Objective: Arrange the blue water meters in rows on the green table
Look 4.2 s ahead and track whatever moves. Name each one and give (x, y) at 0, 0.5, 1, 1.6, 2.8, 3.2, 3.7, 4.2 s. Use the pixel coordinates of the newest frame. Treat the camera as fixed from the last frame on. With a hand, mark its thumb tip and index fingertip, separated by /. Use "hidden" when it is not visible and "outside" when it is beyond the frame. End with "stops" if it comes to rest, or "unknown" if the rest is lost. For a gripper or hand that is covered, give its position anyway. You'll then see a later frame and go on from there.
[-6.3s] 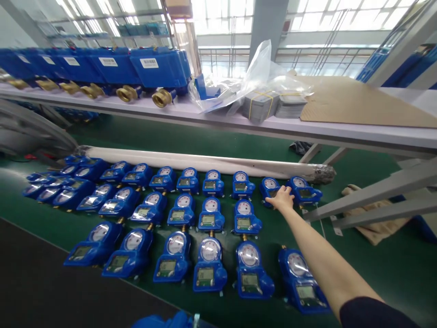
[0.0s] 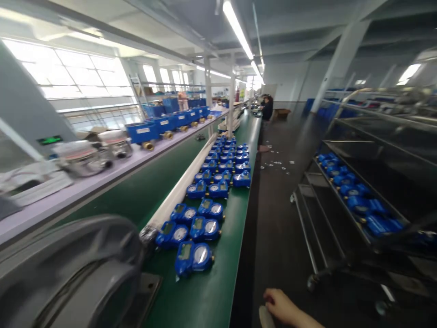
blue water meter: hidden hidden (321, 153) (321, 153) hidden (294, 149) (268, 144) (247, 144)
right hand: (271, 304)/(264, 301) (311, 237)/(307, 235) (324, 200)/(322, 205) (316, 170)/(315, 177) (322, 153)/(322, 159) (301, 143)/(303, 139) (270, 140)/(265, 135) (248, 140)/(245, 138)

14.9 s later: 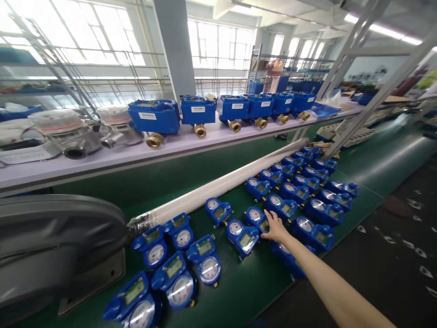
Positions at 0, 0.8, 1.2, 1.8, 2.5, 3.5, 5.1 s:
blue water meter: (290, 259) (290, 259) (290, 259) (290, 259) (285, 245) (263, 216) (267, 215)
blue water meter: (259, 220) (240, 198) stops
blue water meter: (206, 261) (206, 261) (206, 261) (206, 261) (206, 261) (206, 261) (214, 295)
right hand: (264, 235)/(266, 211) (242, 208)/(245, 191) (241, 207)/(245, 191) (241, 207)/(245, 190) (284, 251)/(286, 230) (262, 221)/(266, 208) (229, 314)/(208, 274)

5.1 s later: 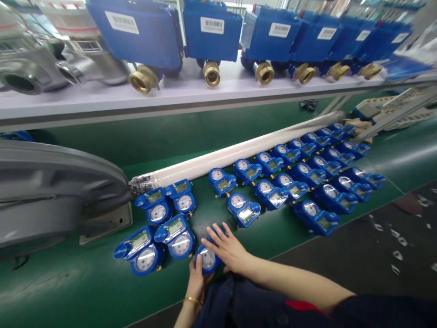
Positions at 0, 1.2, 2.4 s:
blue water meter: (208, 254) (292, 223) (300, 220)
right hand: (219, 268)/(204, 236) (289, 228)/(299, 216) (290, 193)/(295, 176)

